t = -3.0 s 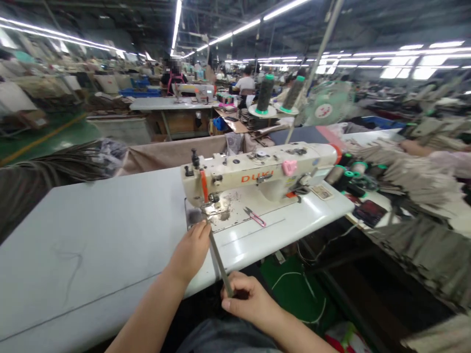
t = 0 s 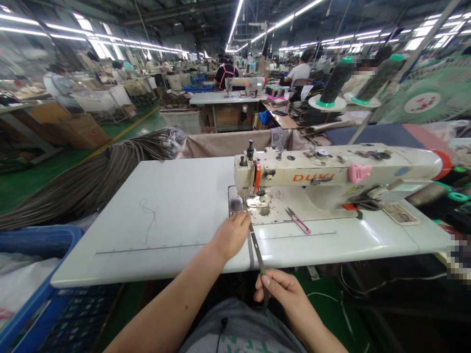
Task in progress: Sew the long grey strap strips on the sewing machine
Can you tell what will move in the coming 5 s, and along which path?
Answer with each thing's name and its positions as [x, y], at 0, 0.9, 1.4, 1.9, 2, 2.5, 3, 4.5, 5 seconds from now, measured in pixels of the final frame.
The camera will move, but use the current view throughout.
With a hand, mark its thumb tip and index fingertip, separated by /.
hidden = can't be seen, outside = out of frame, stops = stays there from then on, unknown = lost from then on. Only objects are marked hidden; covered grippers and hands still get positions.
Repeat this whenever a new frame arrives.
right hand: [261, 274]/[257, 290] [260, 281]/[258, 300] [258, 277]/[253, 275] [260, 281]/[259, 301] [260, 282]/[257, 300] [260, 281]/[257, 301] [260, 283]/[258, 301] [261, 279]/[259, 297] [265, 276]/[259, 270]

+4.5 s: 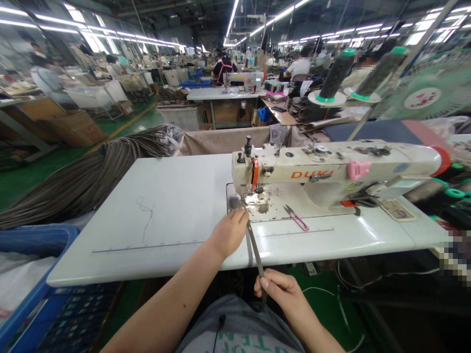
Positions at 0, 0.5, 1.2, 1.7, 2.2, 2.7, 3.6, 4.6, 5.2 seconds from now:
right hand: [259, 276]/[257, 294] [263, 272]/[258, 267] [253, 266]/[254, 284] [257, 265]/[256, 279] [259, 274]/[256, 297] [259, 275]/[256, 301] [261, 270]/[254, 277] [261, 273]/[256, 288] [258, 280]/[257, 300]

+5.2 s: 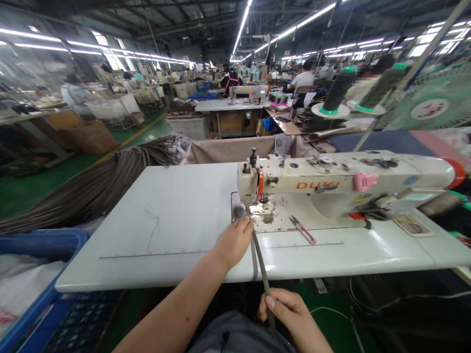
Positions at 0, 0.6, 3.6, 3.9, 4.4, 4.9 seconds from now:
left hand: [250, 231]/[255, 226] [248, 233]/[254, 226] [249, 235]/[255, 230] [250, 236]/[256, 229] [246, 240]/[252, 235] [243, 240]/[250, 236]
right hand: [264, 295]/[262, 318] [261, 287]/[254, 288] [265, 320]/[265, 338] [260, 300]/[256, 302] [267, 299]/[257, 308] [268, 303]/[258, 311]

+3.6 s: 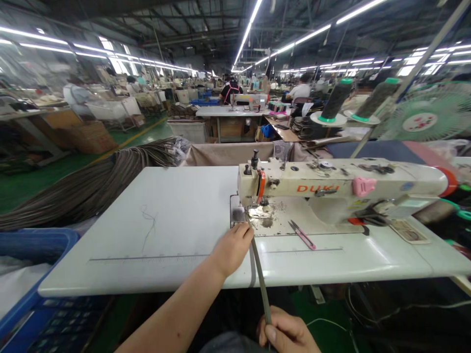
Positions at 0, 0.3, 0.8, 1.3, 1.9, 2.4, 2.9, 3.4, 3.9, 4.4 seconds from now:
long grey strap strip: [261, 275] [259, 269] [256, 265] [255, 266] [255, 266] [253, 266] [254, 259] [256, 266] stops
right hand: [263, 327]/[262, 348] [258, 305]/[254, 308] [266, 304]/[255, 315] [267, 309]/[256, 318] [267, 310]/[255, 318] [258, 320]/[251, 310] [263, 293]/[253, 300] [267, 306]/[255, 316] [263, 301]/[256, 321] [258, 307]/[260, 322]

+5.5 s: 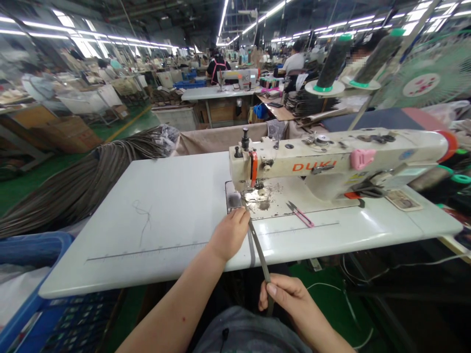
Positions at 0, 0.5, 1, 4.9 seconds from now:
right hand: [264, 282]/[262, 304] [264, 283]/[261, 304] [260, 290]/[259, 294] unknown

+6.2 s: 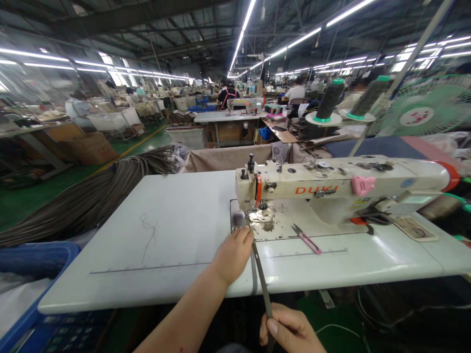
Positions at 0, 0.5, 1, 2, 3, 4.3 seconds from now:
right hand: [266, 317]/[262, 346] [264, 318]/[262, 345] [264, 326]/[263, 335] [264, 317]/[261, 340] [263, 325]/[267, 333] [267, 314]/[265, 339]

